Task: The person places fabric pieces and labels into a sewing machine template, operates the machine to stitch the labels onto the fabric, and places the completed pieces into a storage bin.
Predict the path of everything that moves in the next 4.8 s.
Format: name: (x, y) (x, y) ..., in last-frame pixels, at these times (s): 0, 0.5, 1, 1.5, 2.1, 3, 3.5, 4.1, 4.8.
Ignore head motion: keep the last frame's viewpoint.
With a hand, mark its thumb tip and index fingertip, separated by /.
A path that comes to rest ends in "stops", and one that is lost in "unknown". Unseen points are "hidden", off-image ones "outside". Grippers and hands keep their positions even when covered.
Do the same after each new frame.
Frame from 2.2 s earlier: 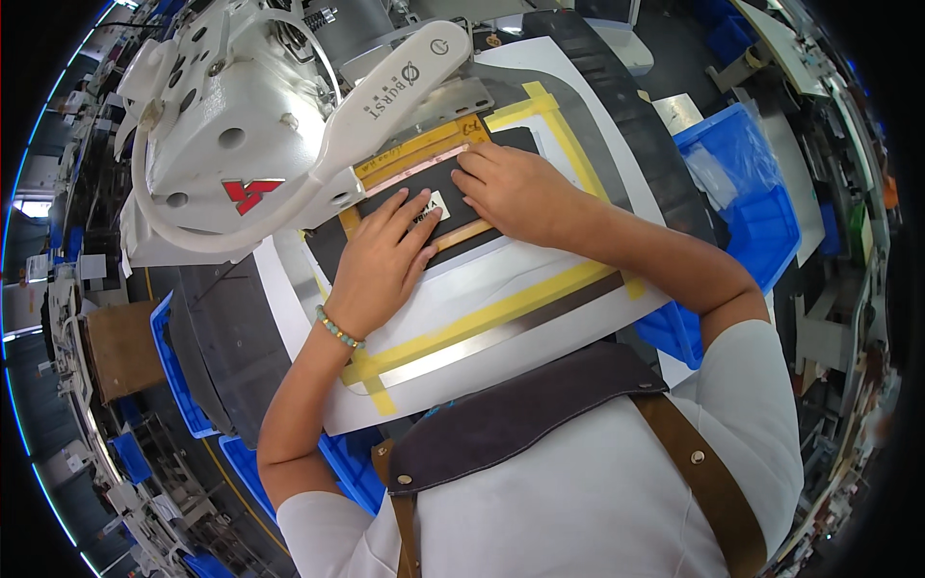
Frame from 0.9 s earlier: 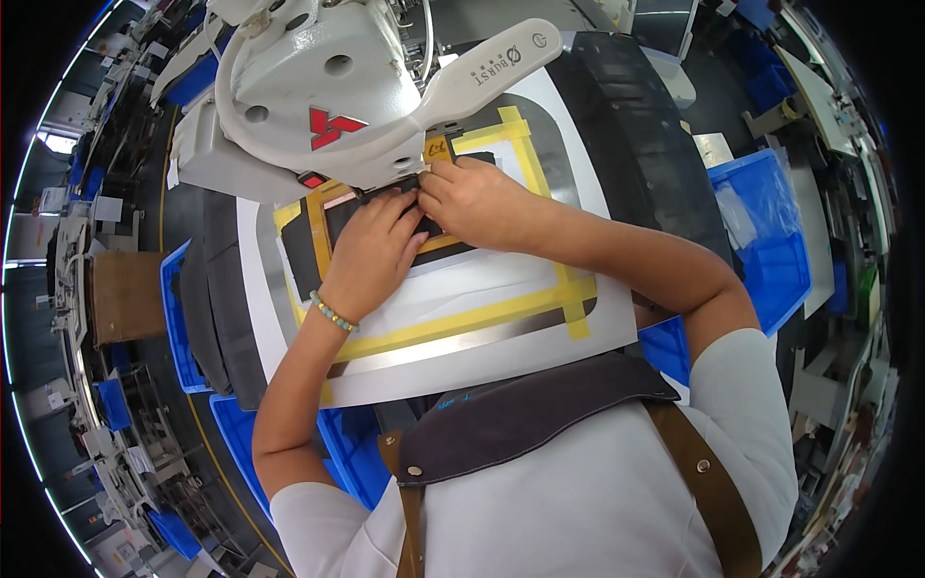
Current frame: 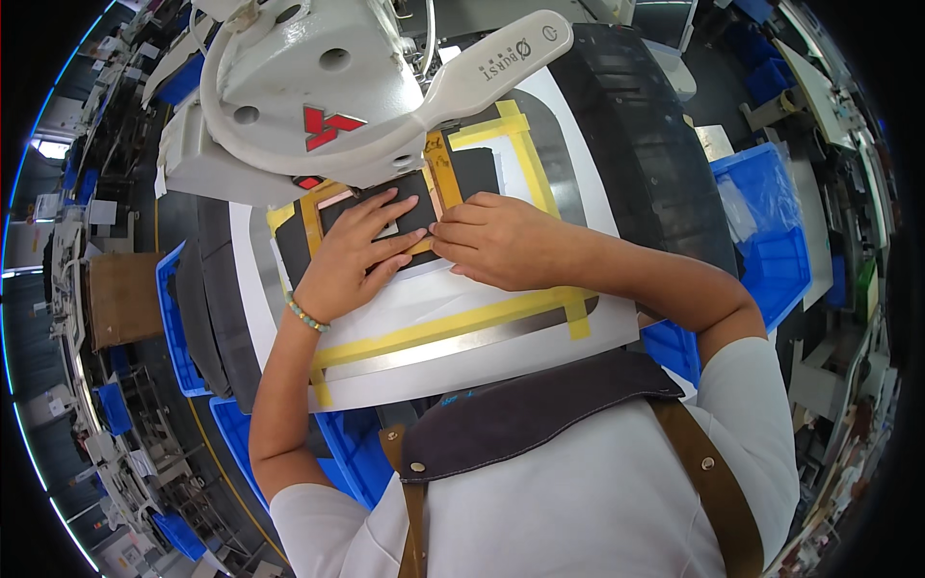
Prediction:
black fabric panel with white label: (393, 210) (395, 204) (387, 197) (368, 193) (365, 189) (372, 173) (226, 369) (281, 433) hidden
white backing strip: (426, 303) (426, 303) (426, 303) (426, 303) (386, 284) (395, 208) (507, 175) (404, 132) (342, 183)
left hand: (403, 260)/(422, 236) (400, 249)/(418, 228) (387, 220)/(400, 199) (293, 203)/(288, 191) (281, 215)/(263, 201) (281, 205)/(280, 199) (200, 417)/(194, 400) (234, 437)/(234, 434) (326, 303)/(314, 247)
right hand: (459, 275)/(442, 249) (457, 266)/(438, 240) (473, 229)/(462, 215) (458, 253)/(434, 250) (393, 276)/(385, 258) (459, 166)/(453, 168) (553, 128)/(538, 125) (479, 93)/(457, 97) (391, 182)/(368, 195)

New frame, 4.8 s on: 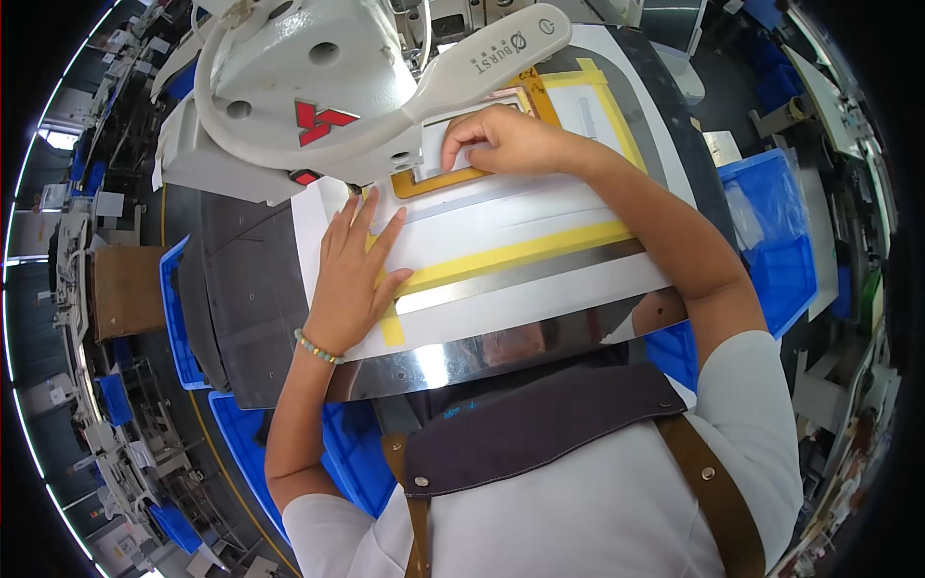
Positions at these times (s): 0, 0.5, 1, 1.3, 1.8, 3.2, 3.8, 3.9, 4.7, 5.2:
white backing strip: (451, 150) (451, 146) (470, 141) (464, 142) (480, 147) (477, 140) hidden hidden hidden hidden
black fabric panel: hidden hidden hidden hidden (189, 280) (301, 252) (470, 137) (479, 137) (494, 136) (496, 132)
left hand: (404, 265)/(398, 211) (431, 238)/(409, 192) (431, 234)/(406, 193) (420, 228)/(400, 190) (210, 291)/(207, 292) (283, 345)/(279, 335) (362, 233)/(370, 213) (378, 227)/(387, 208) (375, 246)/(383, 217) (357, 238)/(366, 212)
right hand: (476, 161)/(453, 170) (488, 145)/(475, 145) (539, 144)/(530, 147) (533, 136)/(536, 141) (536, 131)/(541, 134) (408, 246)/(404, 239) (588, 176)/(581, 168) (602, 175)/(594, 165) (611, 188)/(603, 176) (743, 204)/(746, 204)

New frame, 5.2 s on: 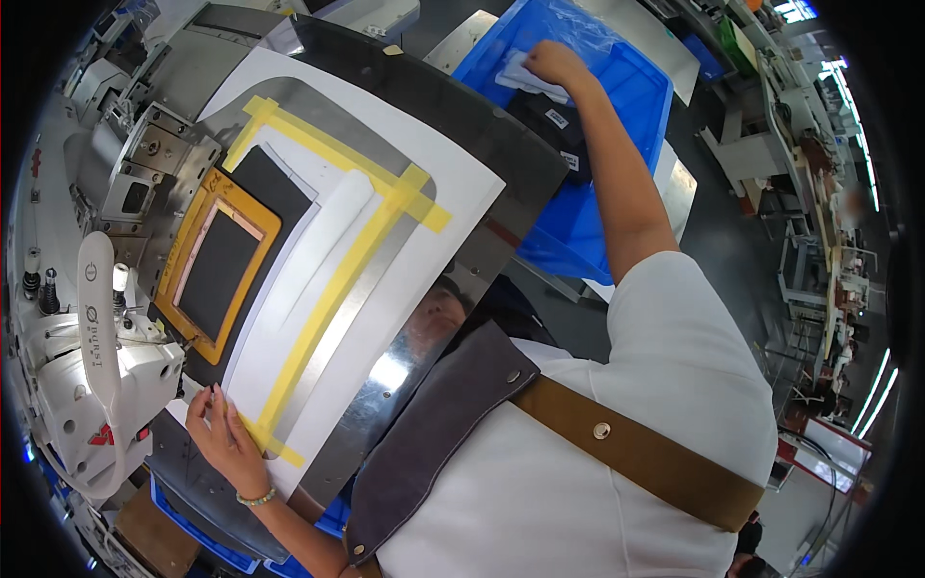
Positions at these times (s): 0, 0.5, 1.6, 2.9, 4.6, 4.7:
black fabric panel: (221, 270) (221, 270) (221, 270) (221, 270) (239, 305) (239, 305)
small black patch with white label: hidden (494, 55) (206, 293) (199, 287) (254, 300) (254, 300)
left hand: (226, 411)/(215, 389) (229, 417)/(218, 397) (199, 352)/(187, 331) (198, 342)/(183, 320) (277, 343)/(260, 306) (276, 343)/(260, 306)
right hand: (521, 69)/(526, 65) (510, 67)/(511, 66) (242, 314)/(226, 328) (229, 311)/(218, 324) (289, 269)/(263, 257) (288, 268)/(263, 257)

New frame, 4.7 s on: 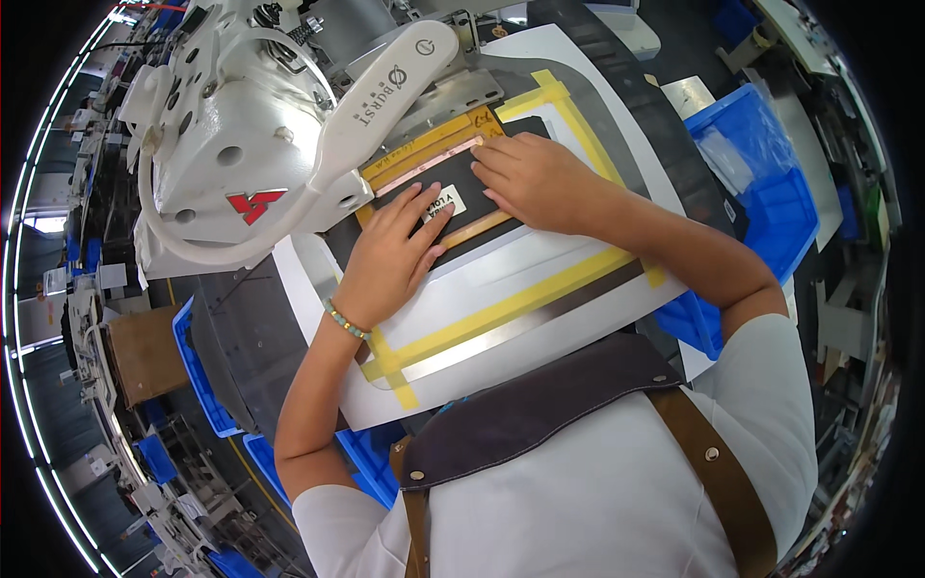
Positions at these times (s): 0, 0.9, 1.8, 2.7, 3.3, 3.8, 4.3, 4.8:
black fabric panel: (441, 195) (400, 220) (393, 238) (367, 240) (351, 220) (342, 212) (347, 221) (364, 201)
small black patch with white label: (445, 201) (404, 217) (395, 234) (370, 236) (354, 218) (347, 209) (345, 221) (364, 202)
white backing strip: (499, 272) (499, 272) (499, 272) (499, 272) (499, 272) (499, 272) (499, 272) (408, 259)
left hand: (441, 250)/(450, 210) (432, 247)/(431, 216) (391, 259)/(394, 234) (388, 263)/(393, 235) (365, 252)/(376, 224) (319, 233)/(321, 224) (272, 247)/(255, 232) (293, 252)/(281, 237)
right hand: (492, 194)/(477, 172) (460, 209)/(447, 198) (454, 233)/(438, 222) (442, 274)/(417, 263) (437, 243)/(413, 233) (442, 226)/(424, 217) (437, 260)/(416, 253) (423, 265)/(410, 251)

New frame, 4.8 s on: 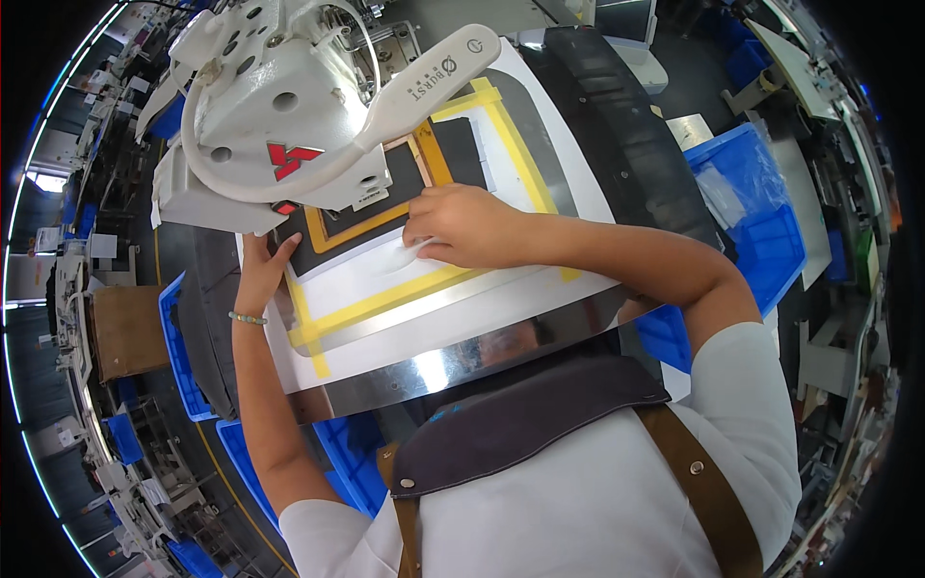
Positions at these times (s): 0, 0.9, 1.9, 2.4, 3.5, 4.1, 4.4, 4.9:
black fabric panel: (373, 194) (259, 338) hidden hidden hidden hidden hidden hidden
small black patch with white label: (371, 197) (277, 339) hidden hidden hidden hidden hidden hidden
white backing strip: (412, 251) (421, 276) (405, 169) (404, 169) (419, 162) (437, 165) (434, 157) (437, 149)
black fabric panel: hidden hidden hidden hidden hidden (187, 298) (195, 318) (180, 315)
left hand: (295, 234)/(284, 219) (240, 386)/(232, 371) (237, 336)/(227, 314) (389, 260)/(369, 208) (399, 249)/(381, 215) (208, 297)/(202, 295) (203, 318)/(202, 317) (175, 341)/(180, 339)
right hand: (426, 259)/(415, 244) (492, 222)/(476, 220) (445, 154)/(436, 148) (427, 185)/(415, 169) (487, 155)/(489, 152) (518, 138)/(508, 144) (493, 146)/(488, 150) (580, 8)/(585, 3)

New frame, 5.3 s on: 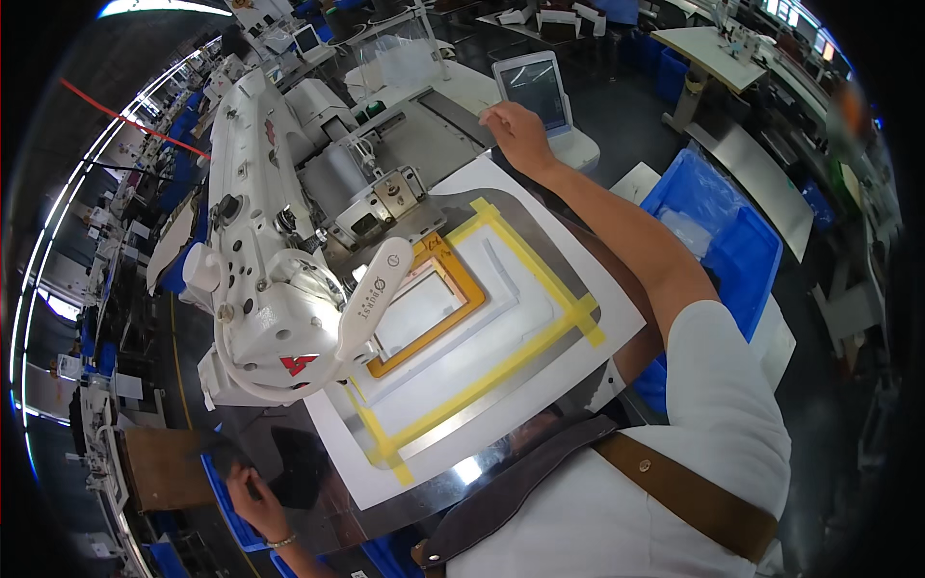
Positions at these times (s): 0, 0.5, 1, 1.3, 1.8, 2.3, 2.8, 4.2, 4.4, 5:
black fabric panel: (267, 460) (331, 409) (327, 424) (380, 350) (416, 310) (413, 312) (409, 323) stops
small black patch with white label: hidden hidden hidden hidden hidden hidden (685, 280) (415, 311) (405, 320) (395, 335)
left hand: (253, 475)/(250, 474) (361, 452)/(356, 443) (332, 496)/(325, 478) (339, 442)/(339, 423) (375, 413)/(376, 396) (377, 417)/(371, 395) (354, 417)/(357, 399) (362, 378)/(355, 365) (372, 361)/(368, 347) (338, 358)/(339, 346)
right hand: (488, 125)/(490, 125) (437, 390)/(410, 385) (408, 392)/(406, 389) (465, 345)/(457, 343) (527, 310)/(509, 299) (532, 308)/(510, 297) (579, 237)/(565, 226) (428, 293)/(424, 293) (414, 303)/(411, 302) (416, 338)/(392, 351)

